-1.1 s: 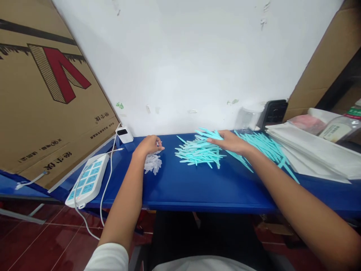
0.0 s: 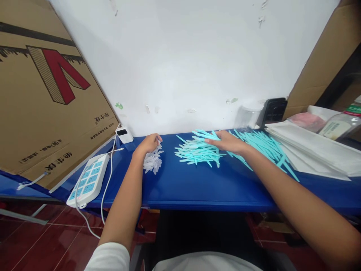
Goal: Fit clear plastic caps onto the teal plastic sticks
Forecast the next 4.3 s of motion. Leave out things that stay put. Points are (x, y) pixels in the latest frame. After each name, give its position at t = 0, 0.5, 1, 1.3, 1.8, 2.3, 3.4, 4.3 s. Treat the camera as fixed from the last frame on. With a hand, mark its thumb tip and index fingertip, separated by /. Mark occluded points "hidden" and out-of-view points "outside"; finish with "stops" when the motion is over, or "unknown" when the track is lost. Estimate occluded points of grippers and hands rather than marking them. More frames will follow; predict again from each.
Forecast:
clear plastic cap: hidden hidden (176, 142) (182, 141) (186, 141) (187, 141) hidden hidden
left hand: (160, 142)/(162, 142) (164, 156)/(158, 154) (178, 140)/(179, 143) (184, 140)/(185, 142) (185, 140)/(185, 142) (187, 141)/(186, 144) (185, 133)/(185, 131) (189, 138)/(187, 136)

